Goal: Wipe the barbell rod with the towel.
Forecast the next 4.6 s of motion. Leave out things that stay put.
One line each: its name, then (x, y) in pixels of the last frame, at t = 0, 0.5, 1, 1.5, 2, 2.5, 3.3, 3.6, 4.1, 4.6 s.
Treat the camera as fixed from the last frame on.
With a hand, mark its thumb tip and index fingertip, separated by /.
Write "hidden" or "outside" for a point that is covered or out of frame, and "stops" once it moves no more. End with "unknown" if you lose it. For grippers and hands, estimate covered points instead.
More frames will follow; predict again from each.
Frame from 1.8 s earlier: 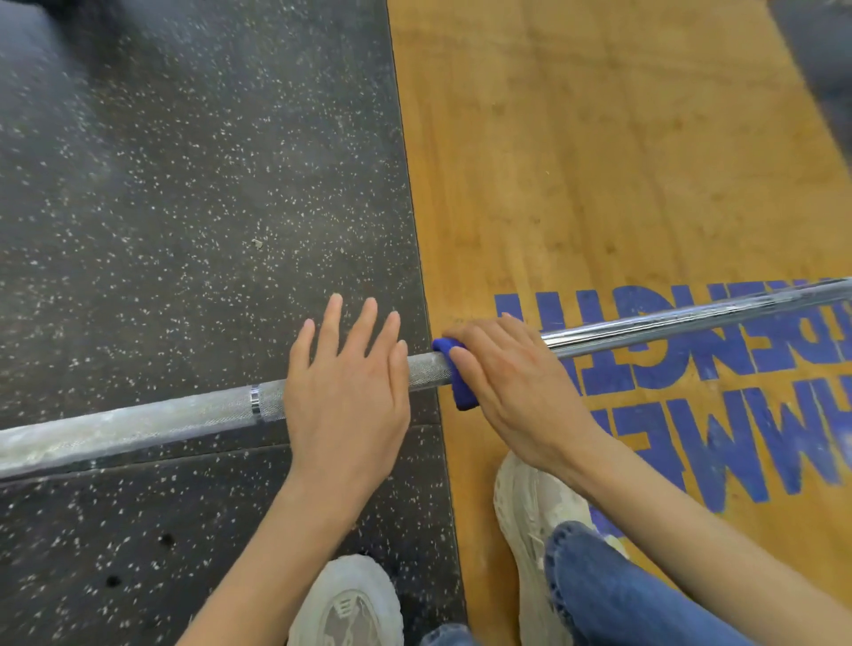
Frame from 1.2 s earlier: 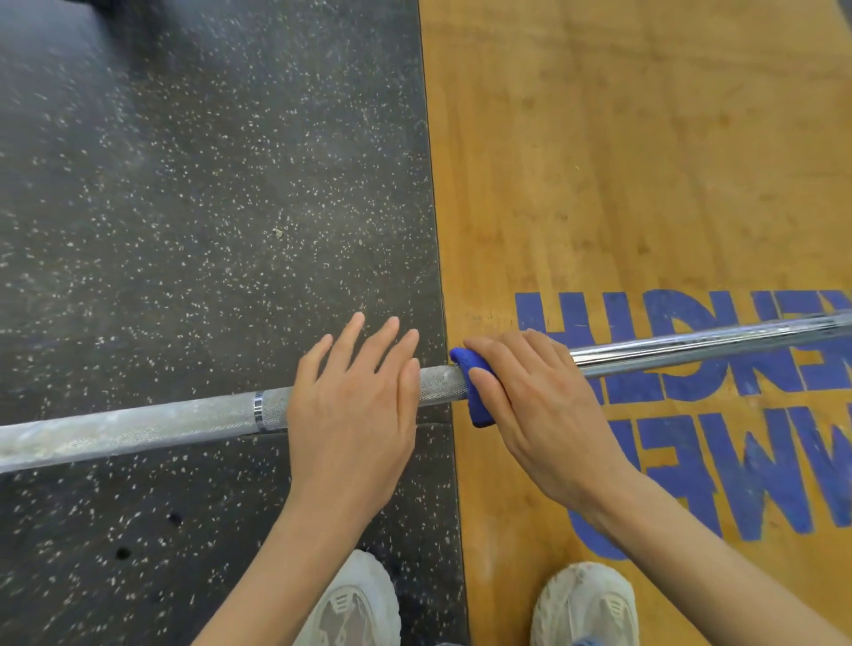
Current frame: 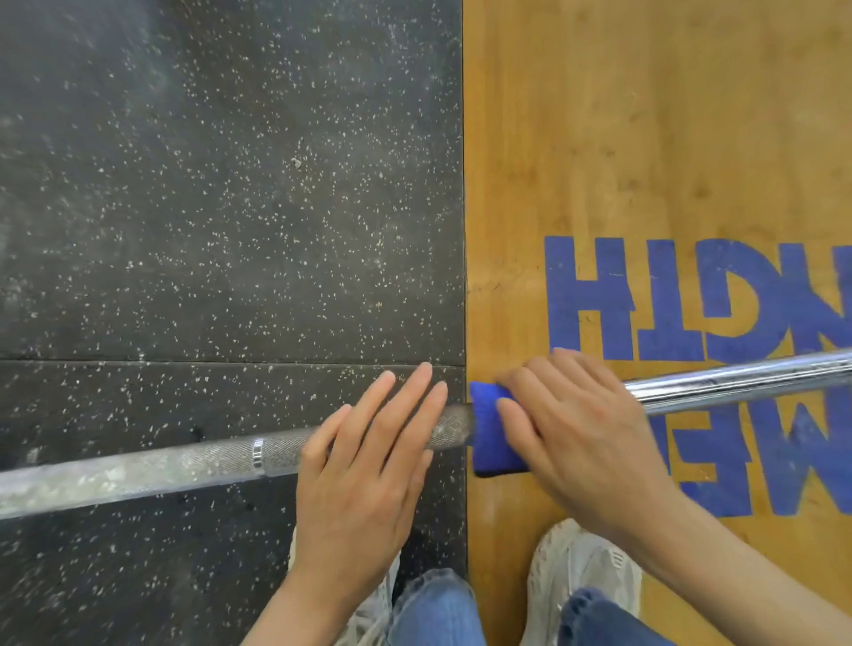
left hand: (416, 436)/(429, 377) (422, 449)/(424, 381) (420, 419)/(425, 352) (417, 354)/(419, 301) (408, 300)/(412, 258) (404, 248)/(408, 218) (400, 194)/(401, 159) (388, 221)/(393, 172) (385, 173)/(389, 161) (385, 113)/(392, 115)
right hand: (512, 374)/(519, 392) (461, 375)/(502, 411) (494, 374)/(493, 371) (470, 287)/(475, 336) (462, 310)/(461, 272) (442, 225)/(452, 202) (457, 211)/(464, 164) (447, 180)/(449, 159) (436, 195)/(450, 143) (446, 111)/(463, 69)

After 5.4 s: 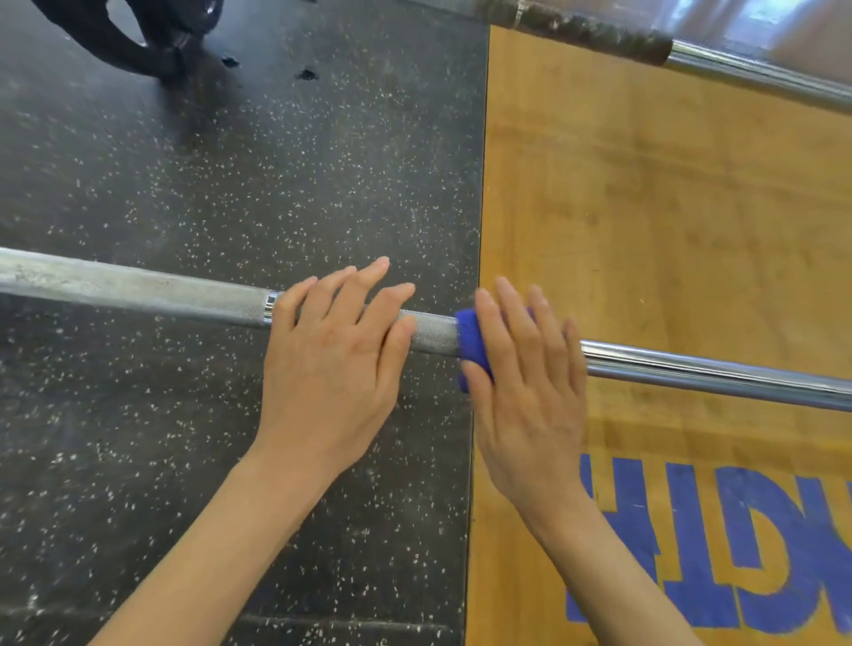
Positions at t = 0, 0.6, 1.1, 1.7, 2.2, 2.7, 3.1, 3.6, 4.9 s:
left hand: (398, 312)/(398, 292) (390, 301)/(401, 270) (384, 339)/(396, 292) (374, 376)/(378, 311) (369, 394)/(372, 337) (360, 480)/(364, 401) (350, 559)/(359, 468) (334, 578)/(344, 497) outside
right hand: (483, 350)/(497, 290) (461, 312)/(458, 288) (445, 355)/(446, 315) (458, 375)/(448, 366) (431, 445)/(417, 398) (405, 491)/(389, 443) (442, 559)/(426, 519) (379, 591)/(381, 563) outside

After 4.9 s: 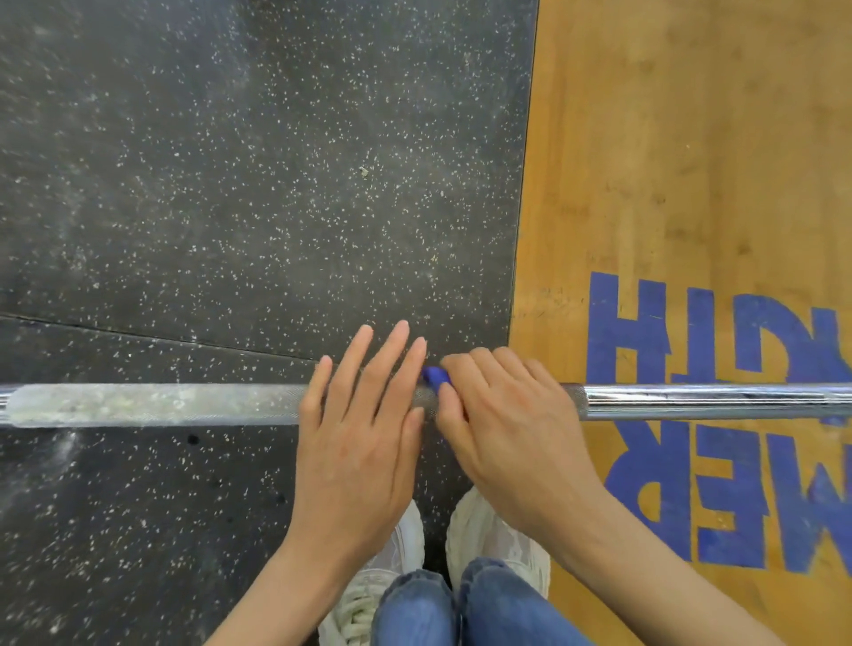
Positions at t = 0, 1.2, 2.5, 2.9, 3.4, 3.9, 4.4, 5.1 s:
left hand: (409, 395)/(410, 341) (415, 368)/(416, 317) (395, 235)/(396, 185) (397, 207)/(399, 196) (399, 169)/(404, 178) (383, 208)/(361, 138) (373, 196)/(365, 153) (374, 123)/(375, 122)
right hand: (456, 372)/(463, 391) (467, 364)/(464, 317) (456, 268)/(460, 222) (442, 267)/(450, 211) (443, 166)/(458, 126) (442, 230)/(456, 168) (444, 210)/(457, 155) (441, 157)/(462, 104)

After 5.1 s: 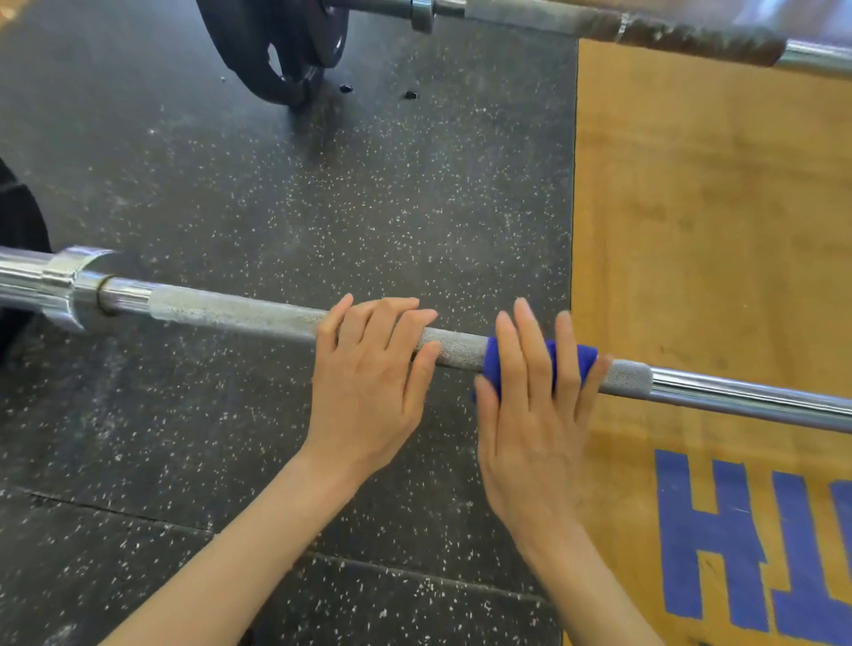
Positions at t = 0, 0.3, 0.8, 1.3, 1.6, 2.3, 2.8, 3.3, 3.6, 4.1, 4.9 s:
left hand: (425, 332)/(424, 315) (429, 304)/(430, 302) (403, 294)/(411, 254) (398, 308)/(413, 278) (394, 315)/(409, 279) (382, 315)/(392, 273) (374, 316)/(390, 290) (361, 362)/(379, 323) (354, 400)/(373, 348) (351, 409)/(362, 368) (333, 512)/(354, 444)
right hand: (496, 365)/(518, 312) (517, 290)/(501, 311) (487, 308)/(506, 305) (478, 324)/(478, 310) (463, 332)/(463, 308) (472, 350)/(485, 300) (422, 346)/(436, 304) (458, 402)/(466, 342) (455, 429)/(465, 374) (408, 440)/(412, 422) (397, 512)/(398, 510)

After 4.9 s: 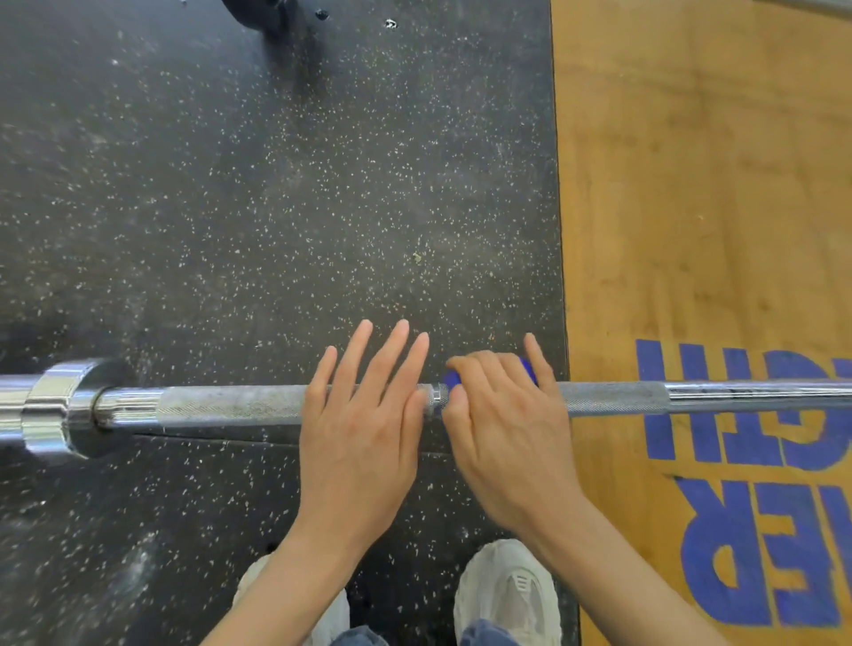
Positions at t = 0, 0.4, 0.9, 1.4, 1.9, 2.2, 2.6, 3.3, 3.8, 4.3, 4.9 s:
left hand: (414, 382)/(411, 338) (413, 423)/(412, 364) (415, 474)/(411, 410) (399, 521)/(387, 439) (391, 512)/(382, 436) (395, 467)/(383, 405) (392, 388)/(384, 343) (399, 310)/(404, 275) (398, 262)/(404, 249) (395, 257)/(400, 236) (394, 286)/(396, 258)
right hand: (464, 379)/(455, 387) (455, 413)/(449, 413) (472, 426)/(470, 448) (483, 470)/(497, 498) (449, 498)/(451, 465) (430, 483)/(438, 423) (477, 426)/(476, 365) (469, 332)/(475, 283) (442, 291)/(449, 243) (449, 262)/(448, 274) (444, 263)/(448, 301)

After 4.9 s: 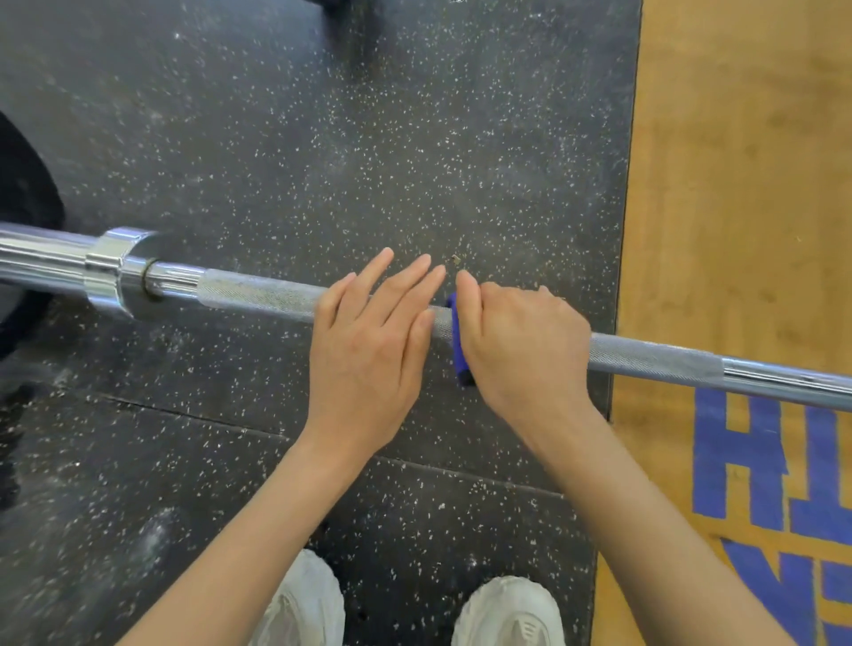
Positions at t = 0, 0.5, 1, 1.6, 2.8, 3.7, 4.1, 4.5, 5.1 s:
left hand: (420, 298)/(428, 264) (404, 367)/(409, 307) (387, 422)/(391, 359) (379, 483)/(388, 416) (317, 553)/(326, 458) (318, 530)/(335, 450) (322, 524)/(337, 445) (317, 526)/(333, 448) (326, 503)/(336, 428)
right hand: (480, 276)/(481, 316) (474, 334)/(474, 372) (449, 460)/(464, 421) (441, 461)/(470, 456) (460, 525)/(475, 488) (432, 543)/(450, 475) (398, 530)/(413, 471) (370, 528)/(388, 478) (439, 526)/(452, 455)

